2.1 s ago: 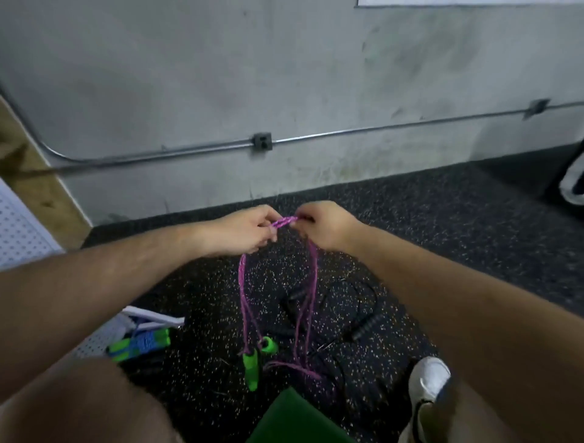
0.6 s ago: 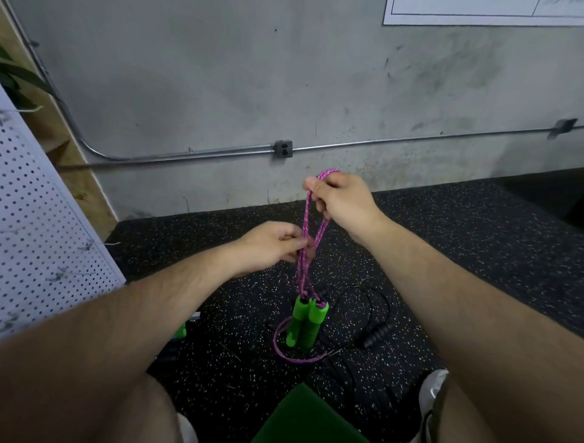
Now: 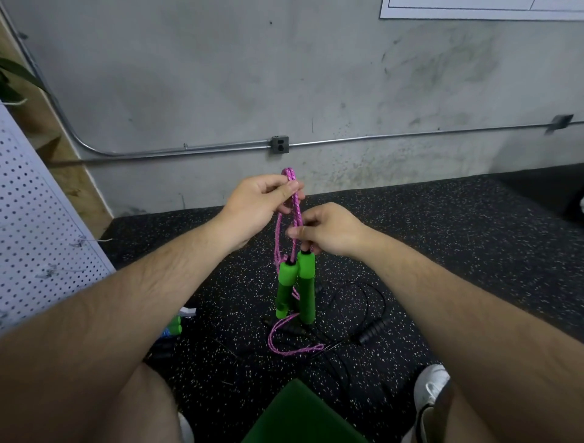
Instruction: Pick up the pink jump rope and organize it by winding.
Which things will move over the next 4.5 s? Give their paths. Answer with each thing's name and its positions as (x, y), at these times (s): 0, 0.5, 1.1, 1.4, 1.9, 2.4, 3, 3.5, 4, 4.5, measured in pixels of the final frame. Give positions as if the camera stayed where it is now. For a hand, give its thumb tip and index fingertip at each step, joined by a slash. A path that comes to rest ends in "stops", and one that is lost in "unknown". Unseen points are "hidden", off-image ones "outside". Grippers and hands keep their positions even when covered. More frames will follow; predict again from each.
pink jump rope with green handles: (295, 279) (300, 268) (283, 246) (290, 236) (293, 248) (295, 228) (295, 206) (278, 206) (262, 207) (280, 211)
left hand: (294, 183)/(303, 185) (310, 228)/(319, 228) (282, 194)/(288, 200) (273, 192)/(280, 205) (291, 263)/(305, 206) (286, 240)/(300, 192) (285, 224)/(309, 192) (269, 222)/(287, 191) (254, 223)/(271, 191) (269, 230)/(289, 199)
right hand: (288, 233)/(294, 239) (292, 199)/(302, 212) (261, 269)/(305, 231) (284, 261)/(304, 242) (296, 266)/(303, 232) (309, 245)/(311, 206) (309, 226)/(339, 182) (220, 264)/(223, 265) (299, 210)/(303, 222) (302, 209)/(318, 215)

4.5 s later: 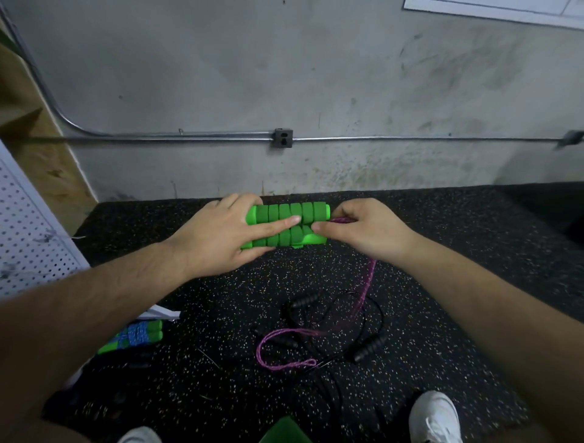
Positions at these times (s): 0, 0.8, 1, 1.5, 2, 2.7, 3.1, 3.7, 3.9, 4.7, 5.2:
pink jump rope with green handles: (285, 227) (303, 234) (285, 216) (281, 244) (317, 243) (295, 240) (319, 251) (286, 230) (303, 257) (308, 224) (328, 277)
left hand: (269, 248)/(296, 212) (271, 250)/(308, 216) (254, 235)/(292, 201) (248, 259)/(288, 233) (285, 257)/(324, 227) (263, 257)/(306, 227) (285, 262)/(324, 234) (251, 251)/(288, 213) (266, 272)/(307, 238) (274, 249)/(303, 194) (289, 285)/(327, 232)
right hand: (312, 226)/(329, 234) (327, 226)/(316, 219) (304, 237)/(294, 255) (316, 231)/(321, 247) (341, 241)/(332, 242) (329, 226)/(329, 234) (344, 228)/(331, 221) (304, 252)/(313, 273) (325, 234)/(330, 241) (305, 266)/(293, 284) (344, 248)/(340, 246)

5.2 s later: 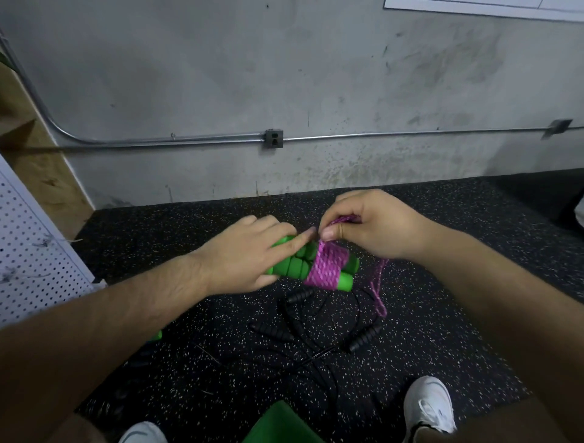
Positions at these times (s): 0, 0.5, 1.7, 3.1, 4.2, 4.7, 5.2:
pink jump rope with green handles: (310, 263) (306, 220) (297, 198) (272, 196) (277, 204) stops
left hand: (276, 274)/(307, 221) (276, 244)/(284, 186) (302, 226)/(289, 183) (265, 216)/(270, 162) (265, 228)/(276, 173) (274, 233)/(278, 173) (272, 230)/(276, 174)
right hand: (322, 235)/(319, 233) (297, 253)/(290, 272) (292, 242)/(289, 255) (292, 216)/(285, 213) (288, 212)/(283, 212) (297, 210)/(292, 211) (293, 215)/(289, 216)

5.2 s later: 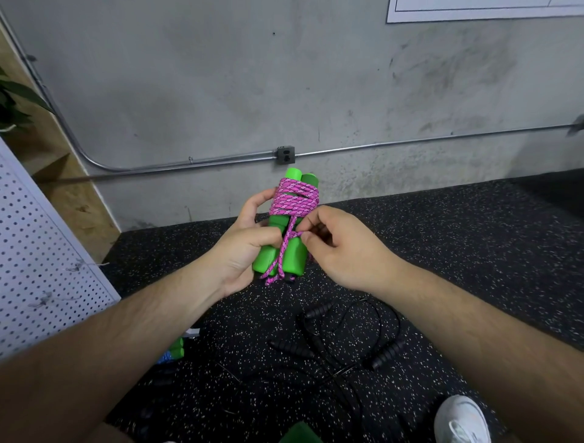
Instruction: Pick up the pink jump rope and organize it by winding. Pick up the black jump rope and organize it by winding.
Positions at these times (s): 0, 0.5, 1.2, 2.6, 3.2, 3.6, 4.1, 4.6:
pink jump rope with green handles: (288, 223) (294, 219) (290, 217) (291, 219) (300, 213) (293, 244) (260, 249) (183, 300)
left hand: (283, 249)/(285, 194) (300, 244)/(290, 194) (281, 243)/(290, 220) (292, 237)/(291, 212) (301, 250)/(289, 185) (312, 263)/(316, 226) (253, 267)/(257, 232) (170, 323)/(175, 293)
right hand: (303, 234)/(299, 235) (315, 239)/(314, 235) (306, 234)/(305, 226) (301, 232)/(296, 227) (302, 225)/(305, 226) (300, 214)/(300, 213) (276, 265)/(264, 218) (195, 318)/(194, 281)

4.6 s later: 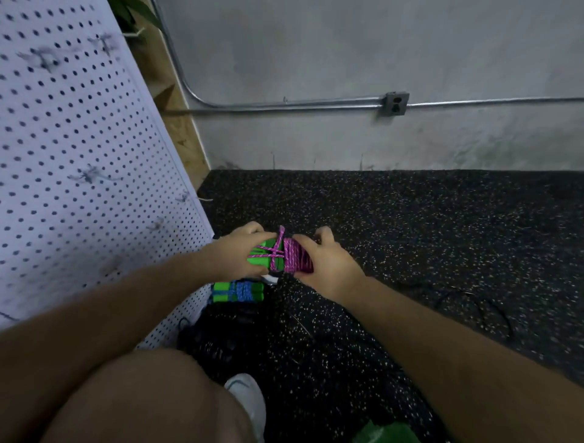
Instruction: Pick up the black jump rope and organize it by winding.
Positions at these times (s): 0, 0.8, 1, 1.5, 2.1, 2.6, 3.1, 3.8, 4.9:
pink jump rope with green handles: (281, 255) (242, 296) stops
black jump rope: (456, 311) (456, 311) (456, 311) (456, 311) (424, 333) (462, 242) (466, 236) (426, 199) (411, 232)
left hand: (268, 276)/(274, 246) (265, 309)/(266, 292) (316, 315)/(317, 305) (390, 384)/(389, 366) (405, 331)/(405, 332) (463, 125)/(477, 143) (491, 235)/(481, 212) (489, 122)/(487, 143) (444, 113)/(446, 137)
right hand: (293, 277)/(294, 237) (271, 309)/(269, 296) (322, 313)/(319, 304) (415, 388)/(404, 367) (431, 321)/(423, 312) (562, 195)/(557, 210) (564, 158)/(530, 179) (463, 215)/(463, 188) (442, 220)/(439, 231)

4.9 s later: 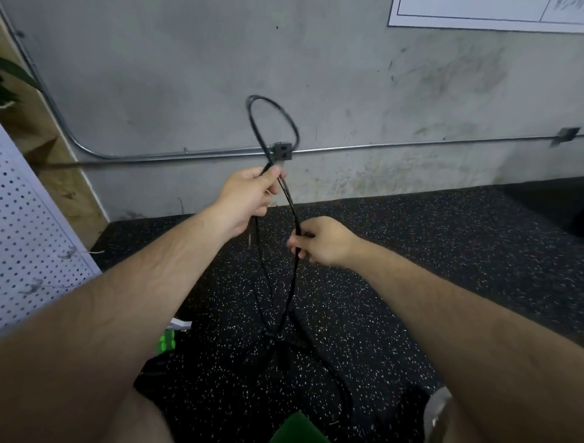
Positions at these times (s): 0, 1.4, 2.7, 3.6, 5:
black jump rope: (290, 251) (288, 269) (285, 261) (292, 250) (291, 206)
left hand: (276, 166)/(283, 180) (294, 226)/(300, 235) (282, 208)/(286, 218) (289, 266)/(294, 217) (289, 217)/(297, 181)
right hand: (293, 238)/(294, 246) (293, 204)/(300, 214) (273, 256)/(310, 224) (296, 268)/(302, 222) (205, 264)/(207, 268)

